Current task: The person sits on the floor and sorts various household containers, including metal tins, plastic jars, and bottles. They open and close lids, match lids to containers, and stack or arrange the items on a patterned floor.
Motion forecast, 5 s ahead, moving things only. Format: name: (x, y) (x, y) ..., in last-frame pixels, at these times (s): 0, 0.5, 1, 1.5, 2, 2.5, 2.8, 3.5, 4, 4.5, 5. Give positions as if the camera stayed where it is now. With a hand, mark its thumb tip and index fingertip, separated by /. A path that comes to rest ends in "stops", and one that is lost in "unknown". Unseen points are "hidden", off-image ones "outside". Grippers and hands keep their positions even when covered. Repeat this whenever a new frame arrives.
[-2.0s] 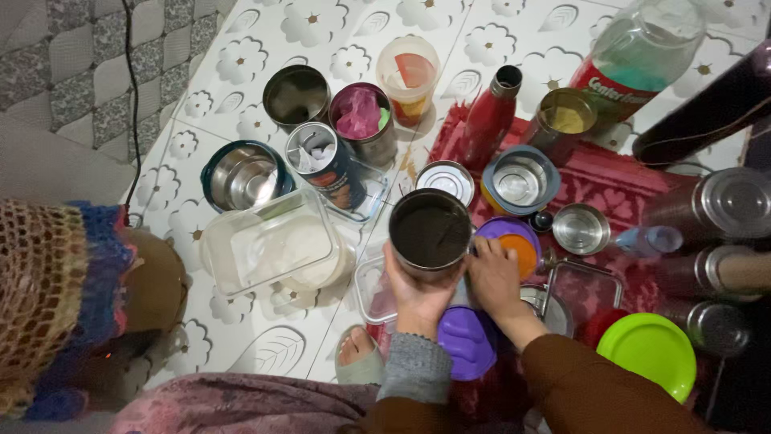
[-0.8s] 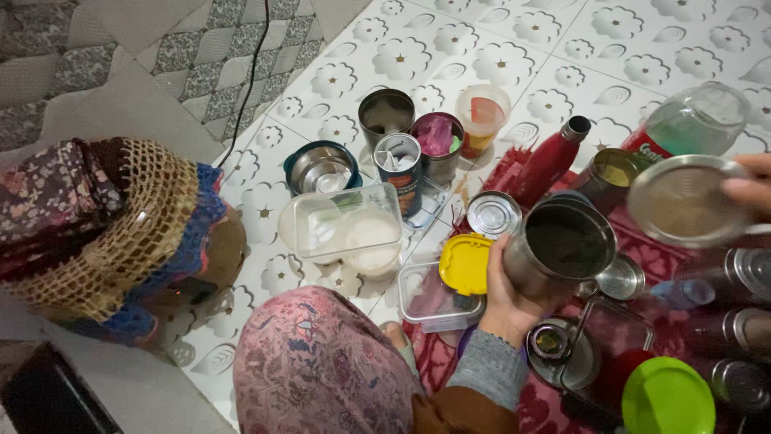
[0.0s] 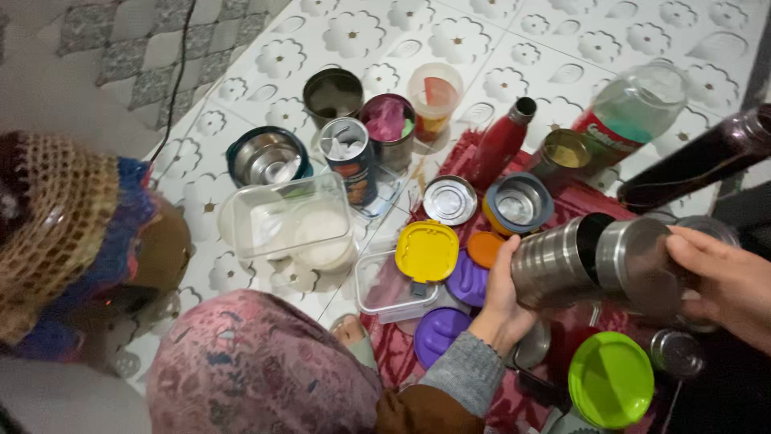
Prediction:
ribbed steel canister: (561, 263) (586, 276) (587, 274) (583, 272) (581, 269) (576, 257) (633, 254) (742, 228) (753, 231) outside outside
steel canister lid: (641, 265) (657, 275) (653, 273) (644, 272) (642, 264) (644, 242) (703, 240) outside outside outside outside
left hand: (510, 238)/(550, 239) (534, 245)/(554, 241) (535, 245)/(551, 234) (528, 242)/(548, 233) (524, 239)/(549, 231) (509, 237)/(539, 231) (568, 238)/(589, 235) (730, 271)/(727, 244) (710, 274)/(707, 248) (582, 296)/(588, 297) (568, 259)/(577, 255)
right hand: (669, 240)/(641, 241) (625, 279)/(648, 226) (631, 300)/(651, 228) (614, 305)/(642, 229) (597, 304)/(635, 215) (587, 307)/(621, 211) (636, 282)/(682, 199) (720, 255)/outside (705, 265)/(754, 201) (598, 303)/(600, 294) (680, 186)/(708, 149)

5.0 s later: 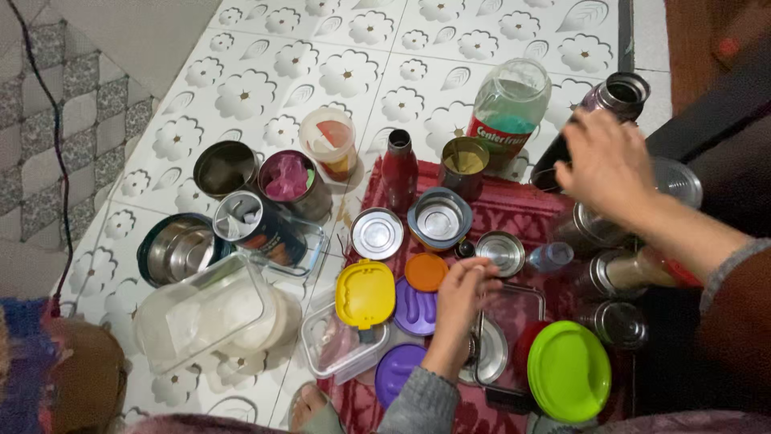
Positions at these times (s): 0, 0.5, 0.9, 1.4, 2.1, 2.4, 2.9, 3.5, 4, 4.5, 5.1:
dark purple thermos: (584, 127) (579, 138) (572, 137) (473, 221) (405, 272) (408, 261) (414, 262) (413, 262) (418, 267) (427, 266) (439, 268)
small steel tea strainer: (470, 276) (470, 276) (470, 276) (470, 276) (470, 276) (470, 276) (470, 276) (464, 276) (464, 254) (434, 256) (387, 293)
left hand: (477, 269)/(487, 261) (437, 261)/(446, 254) (435, 256)/(443, 247) (468, 271)/(418, 210) (419, 306)/(391, 237) (426, 290)/(395, 230) (430, 291)/(398, 228) (432, 292)/(397, 231) (432, 298)/(400, 234) (445, 295)/(403, 233) (460, 297)/(419, 235)
right hand: (558, 170)/(571, 128) (603, 118)/(623, 117) (594, 117)/(613, 125) (499, 213)/(508, 203) (477, 197)/(480, 194) (470, 255)/(474, 254) (443, 351)/(445, 309) (471, 288)/(472, 278) (477, 252)/(478, 248) (499, 220)/(499, 234) (456, 293)/(448, 271)

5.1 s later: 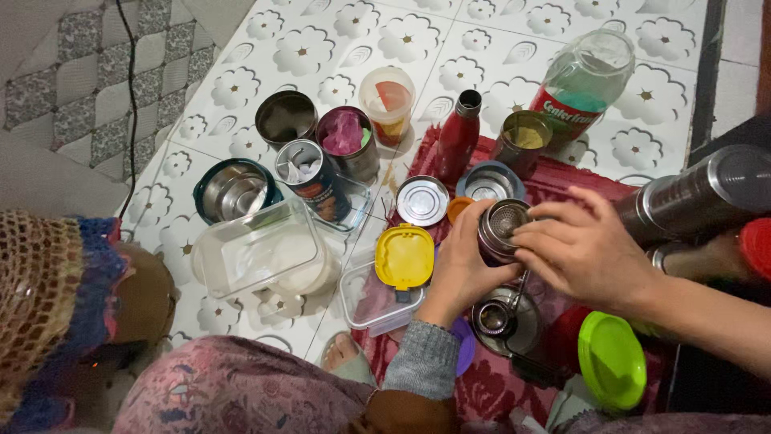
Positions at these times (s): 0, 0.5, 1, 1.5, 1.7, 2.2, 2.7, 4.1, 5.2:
small steel tea strainer: (508, 222) (496, 225) (496, 222) (501, 220) (494, 220) (479, 222) (449, 239) hidden hidden
dark purple thermos cap: (493, 318) (493, 318) (493, 318) (493, 318) (493, 318) (487, 321) (492, 327) (533, 239) (514, 232)
left hand: (523, 267)/(488, 201) (519, 271)/(491, 202) (517, 269)/(490, 202) (515, 268)/(486, 201) (517, 266)/(477, 199) (511, 262)/(474, 199) (515, 267)/(480, 203) (526, 277)/(498, 211) (528, 275)/(489, 219)
right hand: (522, 262)/(517, 239) (514, 271)/(507, 228) (516, 269)/(513, 231) (519, 265)/(502, 230) (517, 266)/(507, 232) (491, 342)/(478, 320) (505, 359)/(495, 304) (554, 278)/(508, 210) (514, 265)/(511, 197)

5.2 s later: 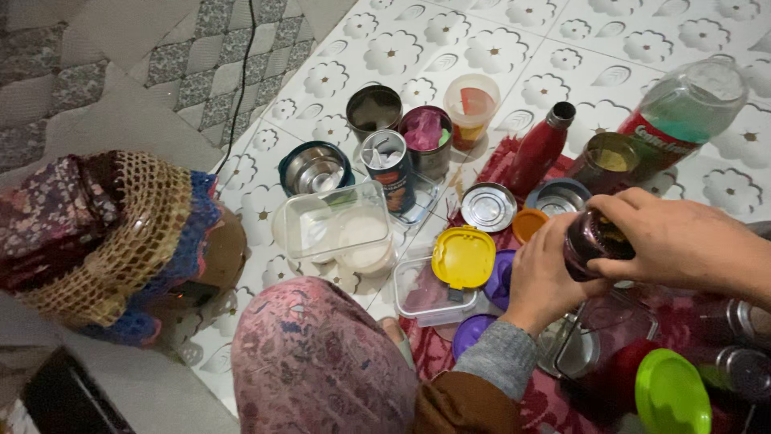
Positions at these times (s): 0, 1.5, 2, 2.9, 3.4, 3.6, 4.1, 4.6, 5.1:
right hand: (596, 269)/(600, 204) (577, 272)/(569, 198) (592, 270)/(587, 210) (576, 258)/(607, 211) (615, 283)/(579, 216) (601, 277)/(580, 214) (629, 278)/(571, 219) (594, 267)/(596, 206) (619, 282)/(574, 214)

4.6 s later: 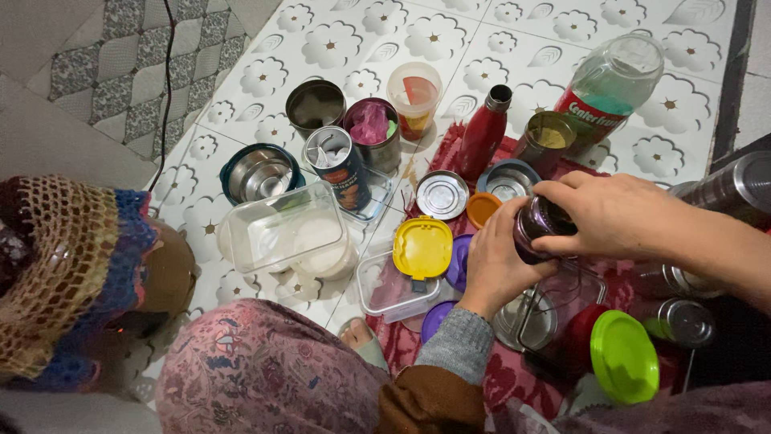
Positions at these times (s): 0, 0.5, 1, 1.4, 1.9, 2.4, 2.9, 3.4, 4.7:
dark purple thermos cap: (546, 221) (543, 228) (541, 222) (537, 229) (533, 216) (530, 218) (534, 221) stops
right hand: (538, 249)/(536, 188) (564, 260)/(517, 198) (535, 250)/(555, 203) (530, 260)/(521, 200) (513, 234)/(541, 187) (513, 231)/(539, 196) (519, 235)/(531, 200) (531, 251)/(518, 199) (525, 244)/(545, 203)

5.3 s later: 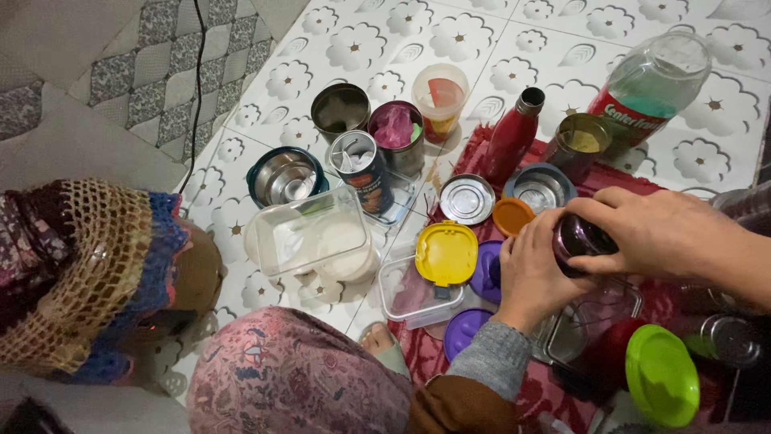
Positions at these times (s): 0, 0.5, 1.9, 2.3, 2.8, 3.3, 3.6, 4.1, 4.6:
dark purple thermos: (571, 251) (566, 244) (619, 197) (675, 159) (676, 185) (690, 172) stops
dark purple thermos cap: (585, 237) (576, 230) (647, 171) (721, 130) (732, 148) (758, 138) stops
small blue plastic bottle: hidden hidden (671, 245) (671, 245) (671, 245) (616, 236) (592, 236) (582, 234) (491, 256)
left hand: (598, 277)/(558, 213) (603, 278)/(558, 211) (650, 229)/(609, 152) (671, 218)/(659, 173) (656, 223)/(654, 198) (563, 225)/(563, 218) (502, 250)/(502, 245) (517, 285)/(518, 282) (504, 281)/(484, 268)
right hand: (581, 270)/(574, 210) (555, 255)/(591, 204) (623, 208)/(657, 157) (683, 165)/(736, 103) (694, 172)/(754, 126) (631, 259)/(626, 237) (598, 233)/(603, 217) (563, 251)/(598, 238) (538, 278)/(539, 272)

